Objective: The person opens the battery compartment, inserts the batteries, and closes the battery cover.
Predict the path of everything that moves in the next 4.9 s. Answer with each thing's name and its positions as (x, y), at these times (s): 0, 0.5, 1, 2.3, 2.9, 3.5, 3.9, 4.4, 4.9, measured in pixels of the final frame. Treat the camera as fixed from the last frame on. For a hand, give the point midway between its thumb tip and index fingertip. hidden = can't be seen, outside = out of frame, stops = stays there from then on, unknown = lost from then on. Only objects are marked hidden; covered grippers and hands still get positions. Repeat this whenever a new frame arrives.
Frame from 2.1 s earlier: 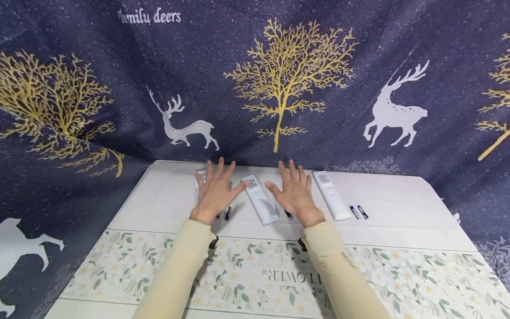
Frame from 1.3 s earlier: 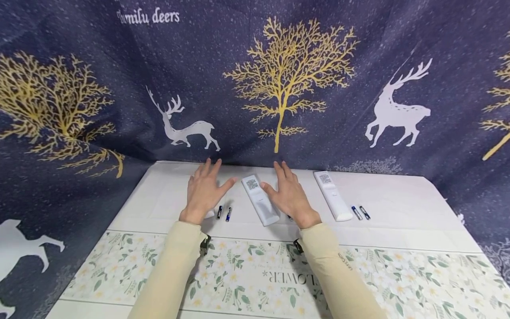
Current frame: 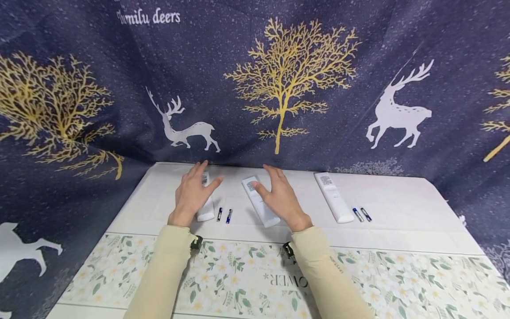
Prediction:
right hand: (258, 173) (254, 174) (245, 175) (229, 178) (222, 180) stops

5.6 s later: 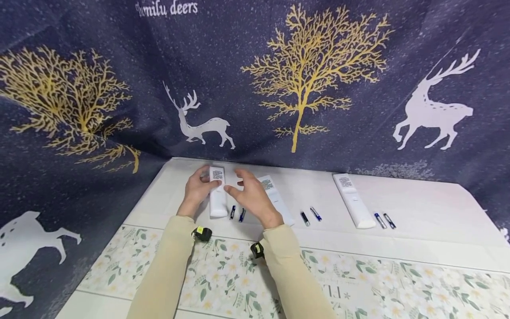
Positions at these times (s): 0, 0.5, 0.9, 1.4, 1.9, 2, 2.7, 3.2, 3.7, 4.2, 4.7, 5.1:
white remote control: (218, 192) (218, 192) (215, 190) (215, 186) (216, 184) (216, 184) (217, 183) (219, 184) (218, 183) stops
white battery cover: (218, 204) (218, 205) (216, 202) (216, 199) (217, 198) stops
left hand: (211, 174) (210, 173) (207, 169) (204, 165) (205, 162) (205, 162) (207, 161) (208, 161) (207, 160) stops
right hand: (229, 177) (227, 178) (225, 181) (221, 184) (216, 188) (216, 188) (217, 191) (217, 192) (217, 192) (217, 190) stops

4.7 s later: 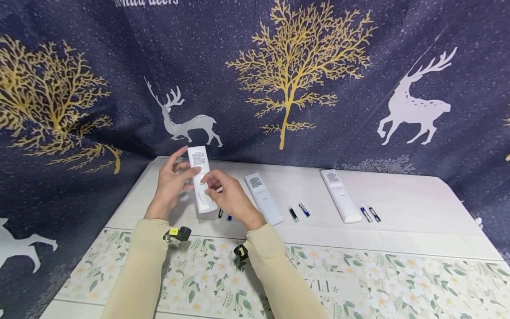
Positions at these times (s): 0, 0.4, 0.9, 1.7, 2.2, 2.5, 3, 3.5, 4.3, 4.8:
white battery cover: (204, 193) (205, 194) (210, 189) (218, 190) (222, 199) (224, 208) (225, 218) (225, 227) (229, 235) (231, 239)
right hand: (203, 187) (204, 186) (209, 183) (217, 185) (220, 192) (223, 201) (224, 211) (223, 220) (226, 227) (228, 231)

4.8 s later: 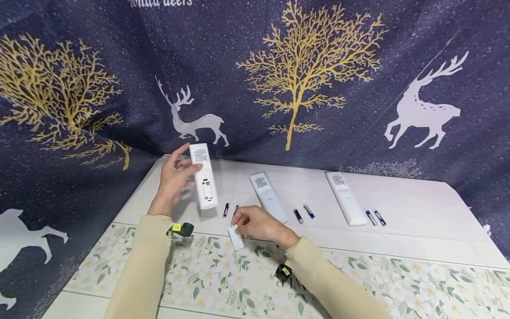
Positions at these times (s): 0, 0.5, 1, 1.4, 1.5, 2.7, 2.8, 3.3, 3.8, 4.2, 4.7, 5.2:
right hand: (233, 230) (234, 232) (234, 231) (235, 224) (234, 220) (222, 203) (222, 202) (224, 206) (225, 210) stops

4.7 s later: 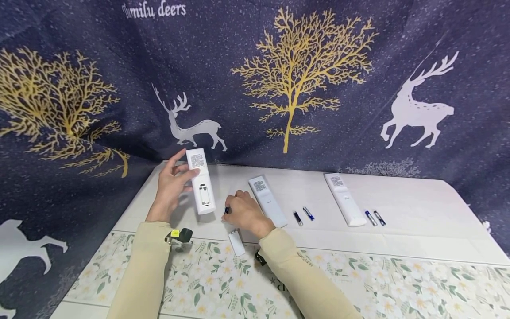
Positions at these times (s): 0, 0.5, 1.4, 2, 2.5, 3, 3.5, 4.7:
white remote control: (201, 182) (200, 181) (200, 182) (204, 182) (208, 184) stops
blue and silver battery: (227, 211) (224, 214) (221, 199) (222, 194) (219, 194) (215, 196) stops
left hand: (189, 160) (188, 160) (188, 160) (191, 161) (196, 163) stops
right hand: (223, 214) (221, 214) (218, 197) (218, 191) (216, 190) (213, 191) (211, 192) (213, 185)

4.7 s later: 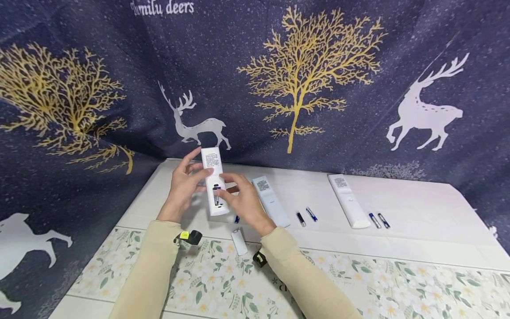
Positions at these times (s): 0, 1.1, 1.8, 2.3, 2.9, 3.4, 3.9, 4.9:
right hand: (217, 184) (218, 178) (218, 177) (219, 175) (219, 175) (220, 175) (225, 171) (235, 180)

